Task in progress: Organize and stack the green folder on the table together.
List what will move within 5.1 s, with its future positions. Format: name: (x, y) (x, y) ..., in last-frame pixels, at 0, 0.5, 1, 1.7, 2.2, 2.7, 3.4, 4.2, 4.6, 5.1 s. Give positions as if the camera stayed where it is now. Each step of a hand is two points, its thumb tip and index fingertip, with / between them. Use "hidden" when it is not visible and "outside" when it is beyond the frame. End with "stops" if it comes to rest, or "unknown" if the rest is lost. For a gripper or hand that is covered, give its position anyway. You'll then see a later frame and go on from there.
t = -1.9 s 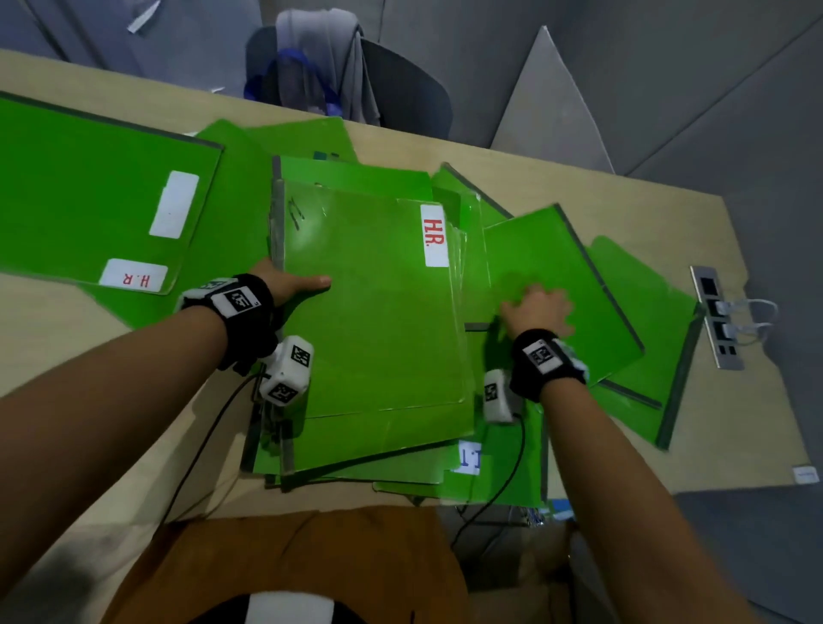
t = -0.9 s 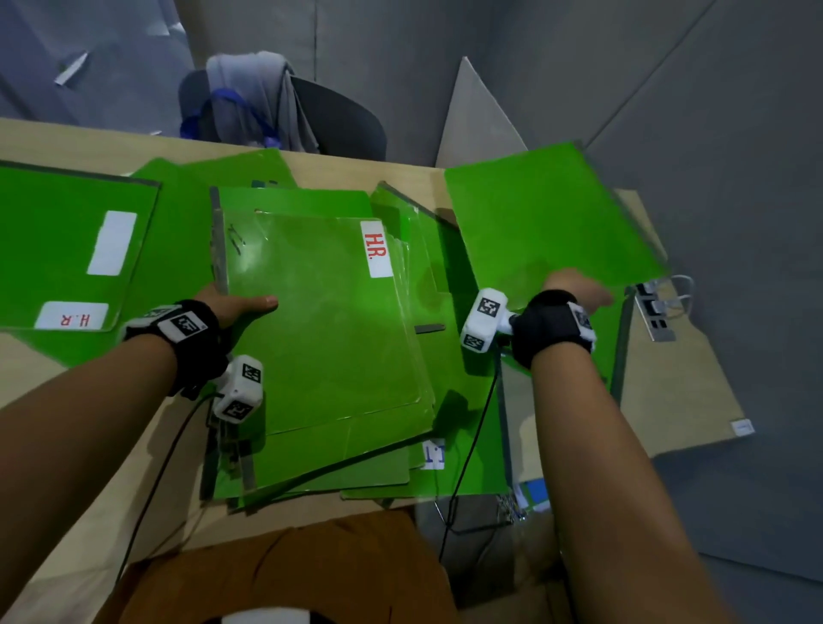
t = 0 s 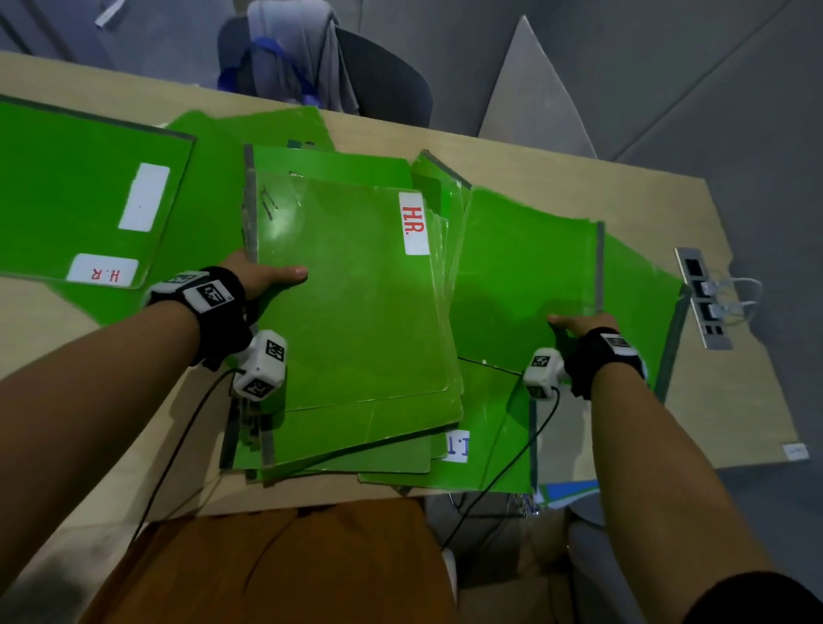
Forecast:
stack of green folders: (352, 315) (350, 313) (331, 323) (328, 326) (323, 334) (328, 365) (301, 335) (308, 339) (306, 339) (332, 336)
green folders with I.T label: (525, 283) (576, 277) (470, 327) (474, 297) (547, 172) (440, 221) (394, 321) (456, 294) (423, 282) (399, 318)
left hand: (308, 269)/(250, 260) (307, 268)/(250, 264) (303, 269)/(244, 255) (285, 271)/(236, 268) (284, 277)/(226, 256) (235, 224)/(235, 268) (282, 278)/(250, 282) (271, 278)/(232, 274) (286, 268)/(228, 268) (278, 247)/(226, 266)
right hand: (548, 316)/(593, 326) (644, 321)/(641, 326) (536, 343)/(553, 364) (570, 294)/(591, 295) (566, 109)/(578, 69) (460, 141)/(456, 90) (412, 290)/(481, 242) (515, 291)/(548, 287) (474, 279)/(508, 276) (462, 285)/(486, 261)

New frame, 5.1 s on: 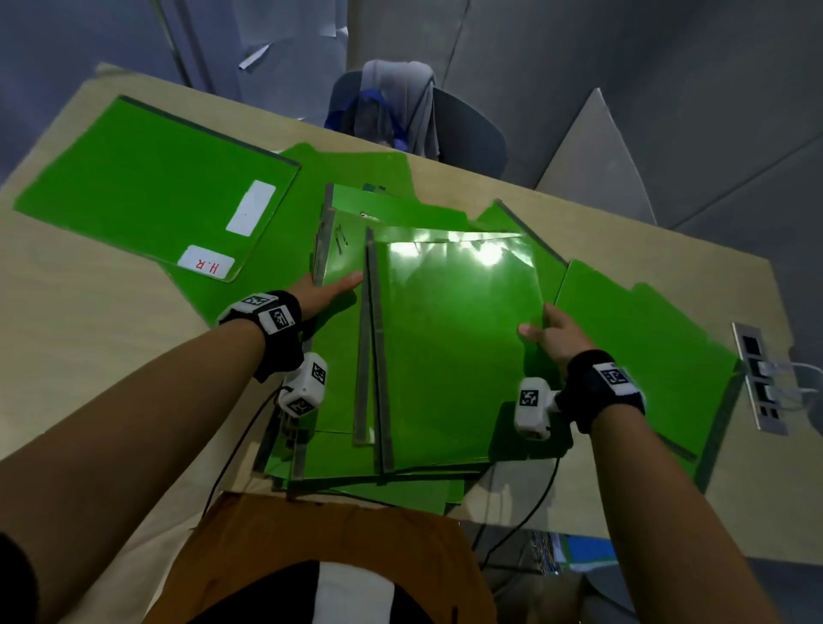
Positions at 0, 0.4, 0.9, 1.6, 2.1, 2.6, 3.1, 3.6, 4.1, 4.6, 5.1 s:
stack of green folders: (399, 354) (403, 355) (396, 341) (426, 351) (425, 366) (432, 366) (457, 371) (453, 373) (457, 370) (458, 367) (461, 378)
green folders with I.T label: (457, 347) (416, 358) (400, 348) (427, 342) (428, 353) (433, 353) (460, 358) (456, 360) (457, 364) (458, 361) (461, 372)
green folder with red H.R and blank labels: (159, 188) (159, 188) (159, 188) (163, 210) (226, 271) (216, 266) (271, 128) (268, 234) (264, 242) (282, 174) hidden
green folder with black ADMIN label: (280, 244) (280, 244) (280, 244) (280, 244) (280, 244) (280, 244) (280, 244) (285, 217) (291, 188) (297, 155) (323, 290)
left hand: (373, 270)/(316, 278) (380, 280)/(322, 281) (357, 297)/(312, 267) (239, 314)/(239, 264) (254, 244)/(265, 208) (236, 213)/(216, 174) (269, 72)/(306, 79) (331, 327)/(323, 263) (324, 287)/(321, 260) (306, 130)/(329, 93) (241, 183)/(246, 184)
right hand: (522, 327)/(546, 308) (477, 333)/(500, 333) (452, 289)/(485, 329) (498, 311)/(519, 369) (485, 321)/(504, 372) (494, 314)/(509, 364) (527, 313)/(543, 356) (526, 322)/(533, 364) (524, 323)/(533, 361) (523, 319)/(523, 364) (521, 320)/(525, 362)

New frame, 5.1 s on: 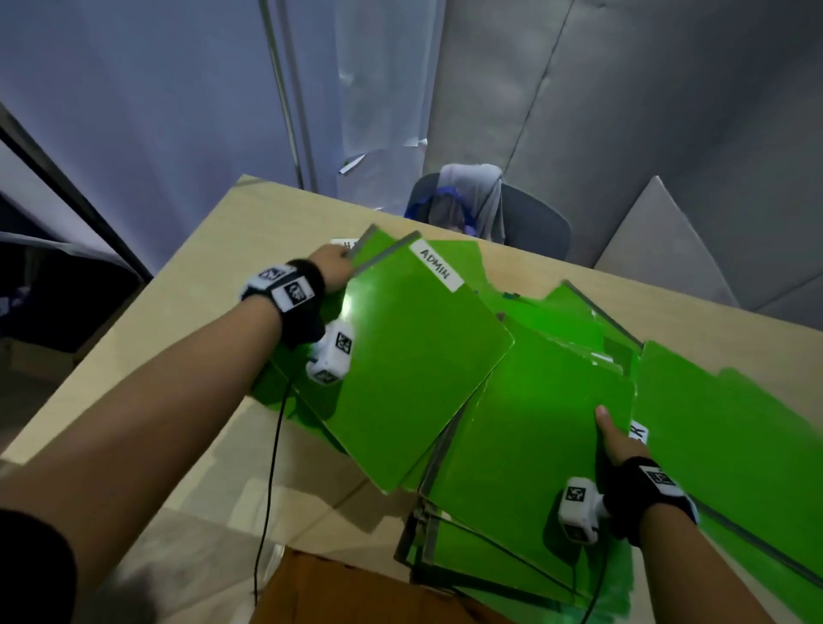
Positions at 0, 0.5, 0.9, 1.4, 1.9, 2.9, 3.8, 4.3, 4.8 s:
stack of green folders: (534, 457) (531, 463) (536, 488) (534, 461) (524, 459) (529, 457) (529, 454) (520, 445) (526, 488)
green folders with I.T label: (534, 450) (531, 449) (565, 471) hidden hidden hidden hidden hidden hidden
green folder with black ADMIN label: (405, 360) (420, 321) (492, 376) (534, 454) (530, 447) (529, 448) (529, 444) (521, 438) (559, 500)
green folder with black H-R label: (450, 260) (450, 260) (450, 260) (450, 260) (450, 260) (399, 281) (362, 302) (404, 142) (469, 360)
green folder with blue H.R label: (403, 405) (403, 405) (403, 405) (403, 405) (399, 403) (363, 357) (376, 383) (426, 280) (435, 468)
left hand: (349, 268)/(350, 268) (358, 237)/(389, 212) (437, 287)/(440, 279) (505, 397)/(466, 359) (431, 421)/(420, 358) (425, 360)/(411, 311) (310, 320)/(281, 318) (354, 140)/(338, 139) (391, 327)/(398, 301)
right hand: (599, 400)/(603, 446) (595, 399)/(601, 445) (616, 403)/(611, 438) (580, 408)/(601, 439) (577, 408)/(597, 437) (574, 402)/(590, 426) (577, 405)/(602, 444) (573, 409)/(594, 443) (627, 400)/(616, 434)

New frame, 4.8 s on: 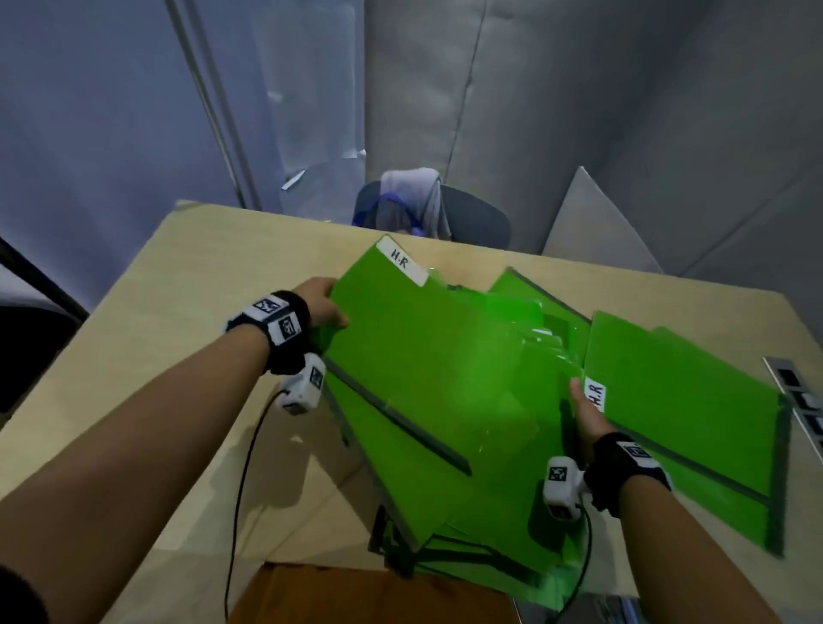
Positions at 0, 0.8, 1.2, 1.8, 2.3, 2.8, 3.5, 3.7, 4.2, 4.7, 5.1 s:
stack of green folders: (495, 463) (482, 450) (485, 428) (488, 427) (492, 422) stops
green folder with black H-R label: (431, 354) (452, 387) (463, 387) (478, 392) (480, 380) (477, 381) (474, 385) (473, 384) (463, 380) (469, 388) (469, 387)
green folder with blue H.R label: (405, 457) (408, 496) hidden hidden hidden hidden hidden hidden hidden hidden hidden
green folder with red ADMIN label: (389, 323) (389, 323) (389, 323) (392, 325) (385, 328) (373, 328) (344, 317) (336, 314) (317, 322) (314, 324) (320, 306)
plain green folder: (334, 339) (334, 339) (334, 339) (342, 330) (334, 327) (332, 315) (288, 290) (279, 287) (271, 291) (268, 290) (281, 251)
left hand: (346, 328)/(351, 303) (396, 380)/(379, 392) (420, 372)/(405, 333) (382, 358)/(348, 350) (378, 382)/(345, 391) (372, 370)/(361, 376) (303, 346)/(248, 329) (319, 343)/(261, 320) (302, 352)/(274, 364) (307, 338)/(305, 358) (323, 328)/(302, 343)
right hand: (570, 364)/(569, 400) (547, 416)/(556, 428) (538, 381)/(556, 397) (541, 376)/(564, 414) (550, 375)/(567, 412) (548, 374)/(564, 413) stops

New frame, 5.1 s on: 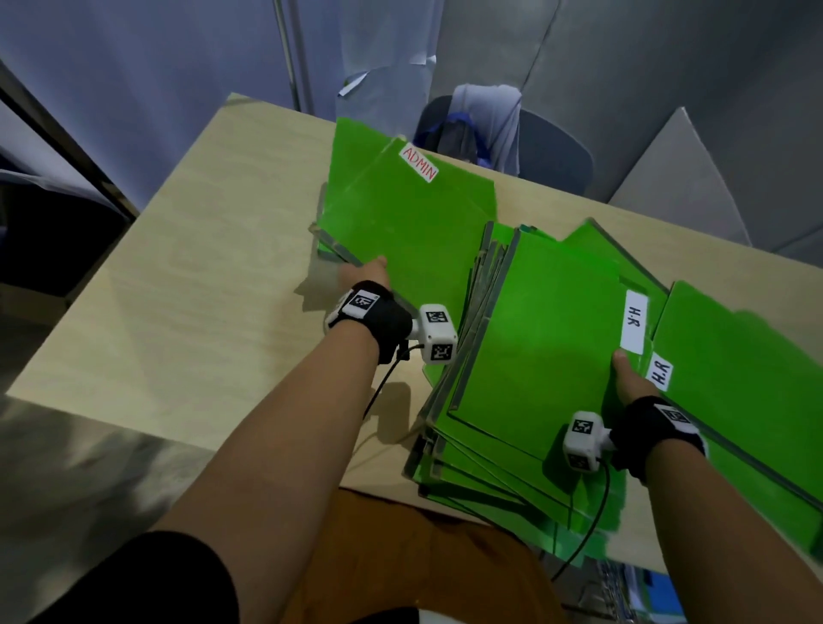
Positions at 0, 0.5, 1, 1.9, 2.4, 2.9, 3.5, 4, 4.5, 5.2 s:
stack of green folders: (538, 376) (535, 387) (518, 394) (507, 342) (445, 324) (443, 325) (444, 324) (442, 325) (437, 327) (435, 327)
green folder with black H-R label: (550, 347) (548, 355) (629, 350) hidden hidden hidden hidden hidden hidden hidden
green folder with red ADMIN label: (411, 232) (423, 195) (515, 373) (514, 342) (454, 318) (451, 322) (452, 321) (449, 320) (444, 318) (440, 317)
plain green folder: (360, 161) (382, 193) (474, 360) hidden hidden hidden hidden hidden hidden hidden
green folders with bold H.R label: (739, 389) (739, 389) (739, 389) (739, 389) (745, 390) (742, 387) (745, 387) (599, 299) (560, 318) (543, 365)
left hand: (380, 259)/(354, 271) (331, 164)/(311, 172) (477, 284)/(434, 272) (481, 302)/(451, 312) (422, 272)/(373, 283) (422, 277)/(365, 284) (424, 278)/(364, 287) (422, 276)/(368, 288) stops
right hand: (618, 345)/(615, 388) (615, 347)/(613, 383) (627, 343)/(620, 365) (575, 293)/(583, 316) (597, 356)/(640, 332) (651, 379)/(662, 374) (650, 374)/(645, 349) (583, 361)/(577, 321) (602, 350)/(606, 379) (586, 413)/(608, 428)

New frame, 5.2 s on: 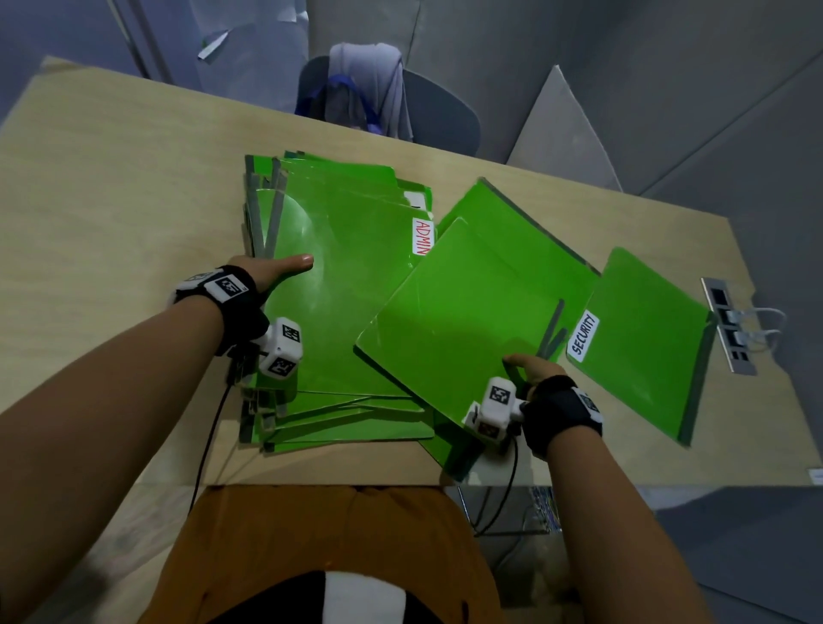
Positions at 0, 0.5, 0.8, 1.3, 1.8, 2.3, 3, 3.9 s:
green folder with red ADMIN label: (342, 293) (350, 293) (355, 297) (353, 290) (349, 360) (364, 367) hidden hidden
green folders with bold H.R label: (460, 324) (503, 257) (582, 100) (602, 111) (423, 251) (408, 256) (388, 277) (378, 299)
left hand: (319, 255)/(264, 277) (316, 254)/(266, 277) (313, 255)/(263, 281) (312, 246)/(274, 285) (311, 244)/(286, 283) (317, 256)/(260, 278) (310, 241)/(276, 279) (318, 269)/(273, 300)
right hand: (496, 361)/(517, 371) (572, 263)/(584, 247) (624, 131)/(650, 120) (576, 191)/(609, 197) (421, 312)/(424, 337) (499, 267)/(520, 269) (402, 365)/(418, 382) (521, 307)/(553, 300)

